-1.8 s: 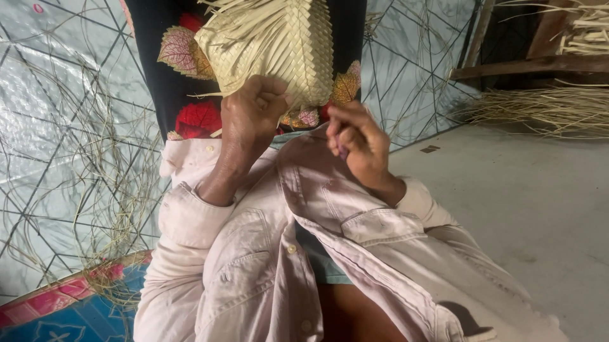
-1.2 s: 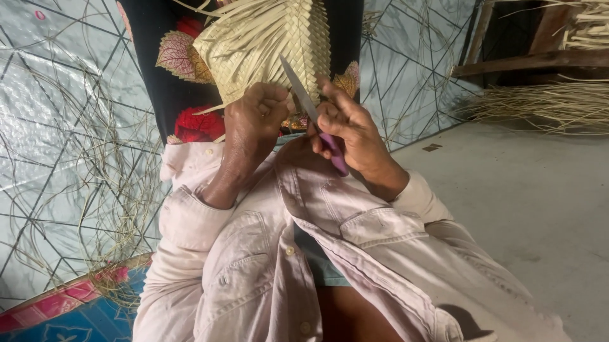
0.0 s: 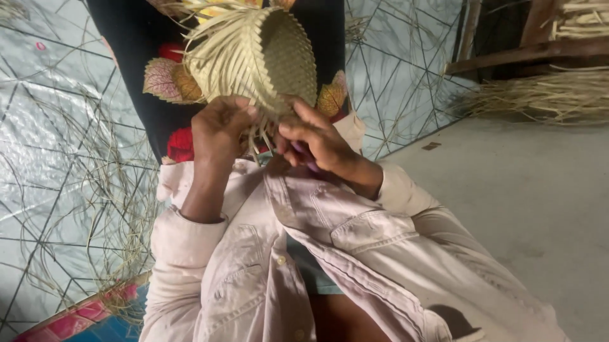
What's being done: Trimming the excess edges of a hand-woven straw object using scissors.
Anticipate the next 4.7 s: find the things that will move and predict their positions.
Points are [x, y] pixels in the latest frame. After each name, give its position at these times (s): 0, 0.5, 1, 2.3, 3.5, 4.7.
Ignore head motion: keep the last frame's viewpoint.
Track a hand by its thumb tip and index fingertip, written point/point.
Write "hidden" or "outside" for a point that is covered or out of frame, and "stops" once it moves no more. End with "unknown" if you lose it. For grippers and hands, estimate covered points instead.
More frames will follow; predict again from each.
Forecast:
woven straw basket: [253, 57] [242, 63] [247, 60] stops
purple-handled knife: [288, 133] [275, 118] [286, 117] stops
left hand: [256, 109]/[248, 104] [254, 111]/[245, 105] [268, 118]/[260, 115] [269, 105]/[270, 106] [265, 107]/[266, 109] [266, 110]/[266, 111]
right hand: [284, 127]/[272, 98] [274, 119]/[269, 93] [286, 116]/[277, 101] stops

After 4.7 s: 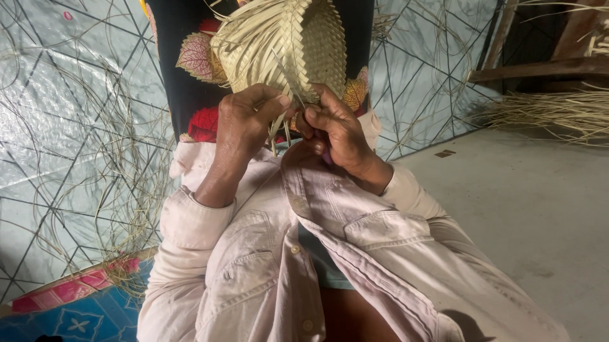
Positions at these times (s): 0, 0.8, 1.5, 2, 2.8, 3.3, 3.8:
woven straw basket: [281, 48] [281, 48] [283, 48] [282, 47] [283, 46] [272, 36] [284, 40]
left hand: [290, 101]/[289, 103] [286, 99]/[288, 104] [289, 108]/[286, 110] [290, 100]/[286, 102] [270, 100]/[274, 101] [353, 54]/[339, 55] [277, 96]/[278, 89]
right hand: [307, 110]/[296, 85] [299, 109]/[293, 83] [307, 111]/[299, 82] [303, 111]/[298, 85] [304, 113]/[302, 85] [293, 122]/[305, 120] [314, 103]/[299, 71]

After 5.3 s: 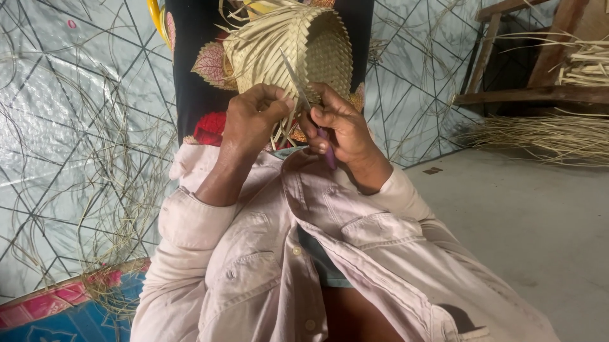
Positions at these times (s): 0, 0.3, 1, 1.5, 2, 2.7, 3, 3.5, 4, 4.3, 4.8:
woven straw basket: [290, 54] [290, 53] [289, 55] [289, 54] [289, 52] [289, 54] [288, 54] [289, 56] [278, 46] [285, 39] [307, 43]
purple-handled knife: [309, 111] [310, 110] [309, 114] [307, 111] [309, 113] [308, 113] [306, 113] [309, 118] [318, 131] [326, 126] [330, 99]
left hand: [293, 105]/[288, 103] [290, 101]/[292, 99] [293, 104]/[291, 101] [297, 106]/[289, 102] [288, 100]/[290, 101] [289, 101]/[291, 99] [289, 99]/[285, 102] [290, 95]/[295, 103] [349, 39]/[351, 52] [359, 57]/[344, 59] [274, 44]/[275, 53]
right hand: [314, 111]/[303, 85] [316, 111]/[307, 83] [312, 113]/[301, 89] [311, 114]/[304, 87] [314, 114]/[306, 89] [310, 114]/[306, 87] [306, 115]/[302, 91] [309, 117]/[306, 94] [313, 116]/[320, 114] [322, 109]/[322, 116] [336, 98]/[326, 89]

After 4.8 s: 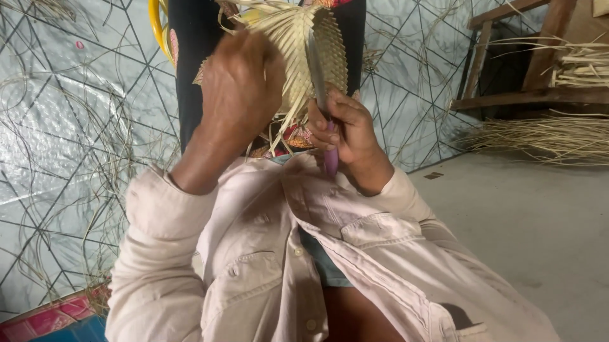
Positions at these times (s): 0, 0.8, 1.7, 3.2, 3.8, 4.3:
woven straw basket: [297, 53] [280, 53] stops
purple-handled knife: [322, 105] [309, 112] [307, 111] stops
left hand: [265, 55]/[266, 64] [264, 107]/[256, 97] [294, 107]/[289, 101] [293, 104]/[289, 98] [297, 98]/[296, 98] [293, 95]/[292, 96]
right hand: [327, 103]/[317, 95] [313, 114]/[297, 93] [312, 113]/[299, 89] [310, 111]/[302, 87] [305, 109]/[297, 83] [306, 105]/[298, 81]

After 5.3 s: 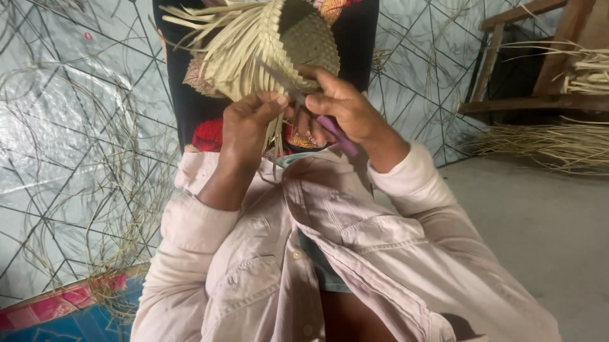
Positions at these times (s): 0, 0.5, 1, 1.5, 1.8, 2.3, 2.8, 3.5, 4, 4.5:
woven straw basket: [274, 50] [276, 53] [285, 46] stops
left hand: [284, 97]/[288, 99] [288, 92]/[287, 99] [290, 85]/[290, 90] [288, 87]/[287, 88] [291, 87]/[289, 89] [293, 90]/[292, 89] [292, 91]/[292, 92] [293, 91]/[295, 92] [285, 97]/[285, 90] [292, 92]/[292, 95]
right hand: [308, 103]/[294, 71] [310, 105]/[302, 81] [308, 101]/[308, 72] [310, 101]/[307, 75] stops

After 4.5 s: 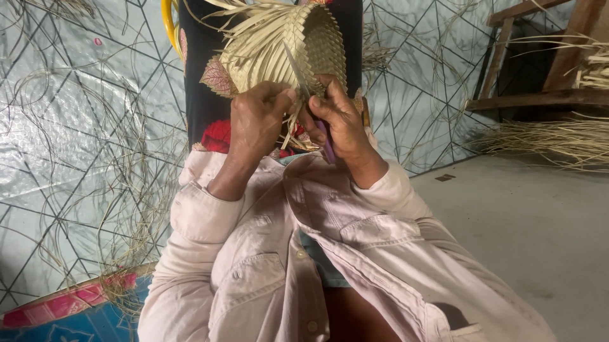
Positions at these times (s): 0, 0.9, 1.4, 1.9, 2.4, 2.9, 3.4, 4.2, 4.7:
woven straw basket: [285, 50] [285, 51] [288, 55] [286, 52] [283, 54] [281, 38] [282, 38] [283, 39] [288, 46]
purple-handled knife: [310, 103] [305, 101] [300, 99] [301, 103] [306, 98] [319, 120] [328, 105] [317, 97] [308, 96]
left hand: [293, 92]/[292, 95] [289, 88]/[294, 95] [278, 90]/[286, 94] [285, 94]/[287, 97] [274, 84]/[282, 89] [344, 53]/[343, 53] unknown
right hand: [313, 98]/[310, 76] [309, 98]/[304, 81] [302, 106]/[300, 89] [304, 99]/[298, 81] [308, 96]/[305, 79] [317, 108]/[315, 116] [328, 86]/[320, 78] [327, 98]/[309, 81] [310, 95]/[300, 73]

